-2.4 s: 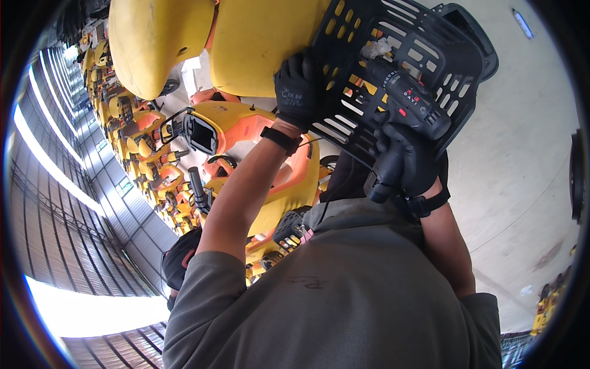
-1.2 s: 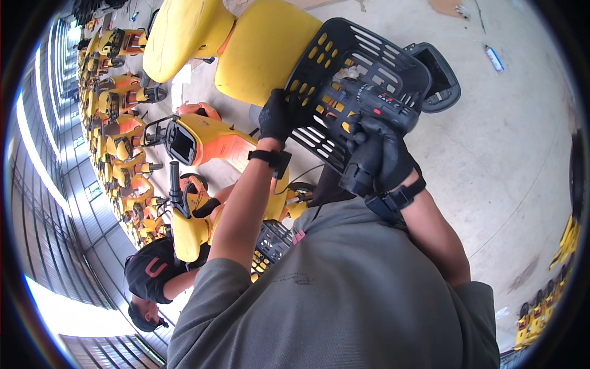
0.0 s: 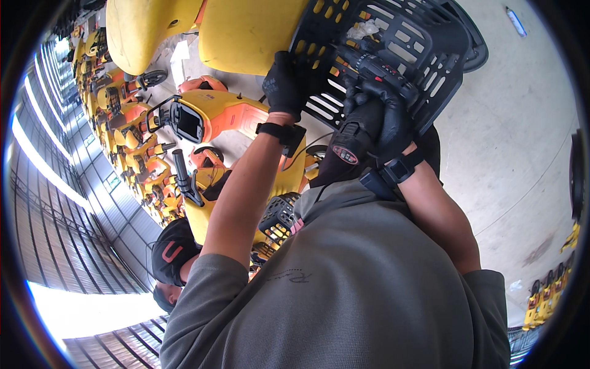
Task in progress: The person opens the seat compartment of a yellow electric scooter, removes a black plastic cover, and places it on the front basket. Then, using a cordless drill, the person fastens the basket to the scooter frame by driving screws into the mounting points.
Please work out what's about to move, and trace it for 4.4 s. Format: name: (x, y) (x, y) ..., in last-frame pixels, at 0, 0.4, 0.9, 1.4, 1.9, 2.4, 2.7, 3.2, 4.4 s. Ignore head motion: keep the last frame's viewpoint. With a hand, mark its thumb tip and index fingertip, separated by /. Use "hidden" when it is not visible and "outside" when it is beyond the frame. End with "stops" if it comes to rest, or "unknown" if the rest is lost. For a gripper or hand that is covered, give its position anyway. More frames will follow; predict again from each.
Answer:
right hand: (368, 83)/(348, 82) (373, 82)/(355, 80) (376, 81)/(356, 78) (373, 83)/(359, 82) (361, 100)/(352, 93) (371, 98)/(357, 91) stops

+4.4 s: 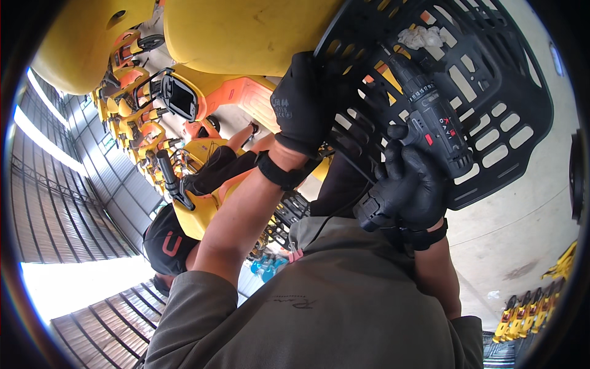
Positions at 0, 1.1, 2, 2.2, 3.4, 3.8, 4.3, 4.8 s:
black cordless drill: (431, 127) (430, 118) (427, 139) (428, 136) (421, 137) (422, 138) (425, 133) (432, 140)
black plastic slotted basket: (433, 85) (436, 83) (434, 88) (434, 88) (424, 89) stops
left hand: (355, 80)/(321, 67) (347, 78)/(322, 67) (330, 88)/(315, 72) (331, 86)/(316, 73) (341, 77)/(317, 67) (332, 78)/(318, 66) stops
right hand: (415, 147)/(400, 125) (444, 132)/(413, 116) (393, 159)/(388, 138) (398, 158)/(390, 138) (411, 144)/(390, 122) (410, 143)/(387, 124) (404, 144)/(385, 127) (411, 157)/(395, 136)

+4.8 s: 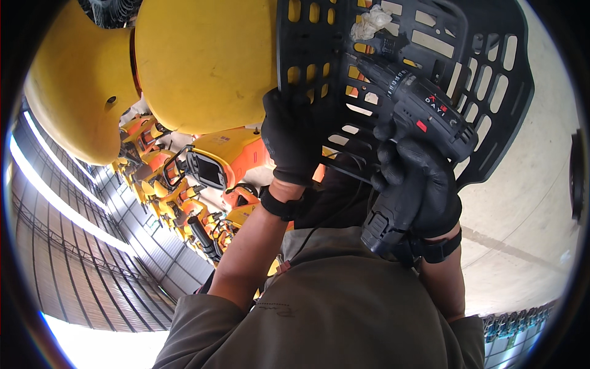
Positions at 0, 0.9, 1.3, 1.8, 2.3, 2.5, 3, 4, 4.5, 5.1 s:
black cordless drill: (424, 114) (426, 203) (435, 193) (443, 166) (423, 113) (422, 107) (421, 109) (423, 111) (411, 116) (421, 109)
left hand: (313, 104)/(295, 96) (360, 174)/(386, 137) (372, 139)/(380, 116) (364, 110)/(350, 71) (302, 104)/(292, 91) (309, 107)/(291, 90) (326, 111)/(298, 86) (326, 113)/(297, 90) (330, 113)/(298, 80) (315, 126)/(290, 105)
right hand: (411, 142)/(387, 129) (405, 252)/(389, 220) (407, 239)/(392, 215) (421, 200)/(392, 175) (403, 140)/(379, 128) (402, 134)/(378, 122) (405, 134)/(379, 120) (407, 142)/(387, 135) (417, 130)/(374, 126) (419, 134)/(383, 133)

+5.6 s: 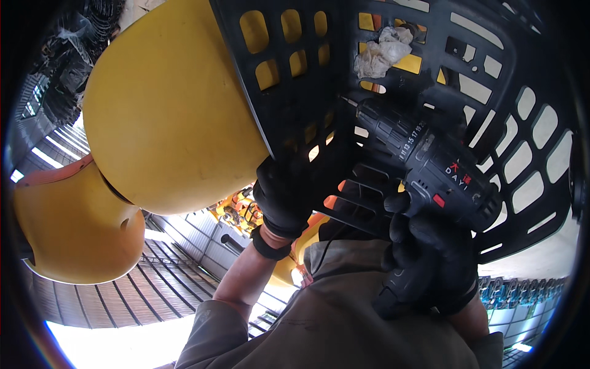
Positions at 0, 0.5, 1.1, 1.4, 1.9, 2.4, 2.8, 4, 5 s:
black cordless drill: (441, 175) (437, 176) (415, 188) (417, 190) (411, 182) (408, 180) (421, 174) (449, 186) (452, 218)
black plastic slotted basket: (406, 106) (406, 102) (383, 103) (376, 100) (372, 98) (371, 97) (382, 98) (392, 131) (409, 124)
left hand: (315, 169)/(292, 155) (304, 168)/(290, 152) (282, 163)/(275, 157) (274, 161)/(268, 154) (269, 158)/(266, 152) (278, 162)/(267, 156) (279, 163)/(278, 153) (281, 192)/(280, 181) (386, 191)/(413, 168)
right hand: (418, 217)/(392, 201) (413, 219)/(389, 200) (380, 229)/(373, 201) (390, 232)/(366, 203) (384, 223)/(363, 198) (376, 221)/(356, 195) (388, 219)/(378, 197) (429, 236)/(423, 197) (419, 259)/(418, 222)

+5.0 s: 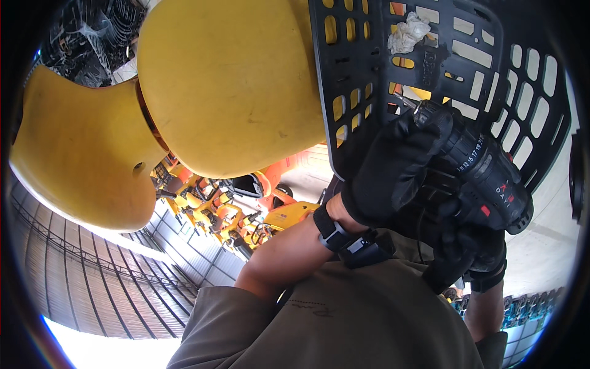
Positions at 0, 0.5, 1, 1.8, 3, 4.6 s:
black cordless drill: (484, 184) (479, 177) (473, 152) (466, 137) (475, 115) (476, 115)
black plastic slotted basket: (435, 88) (435, 88) (435, 88) (430, 89) (428, 67) (442, 72)
left hand: (420, 160)/(444, 126) (417, 152)/(431, 119) (420, 153)/(427, 123) (331, 124)/(319, 113) (329, 126)/(322, 119) (335, 115)/(328, 116)
right hand: (459, 234)/(452, 198) (455, 228)/(437, 193) (458, 197)/(437, 176) (452, 176)/(433, 162) (474, 156)/(450, 145) (476, 148)/(453, 143)

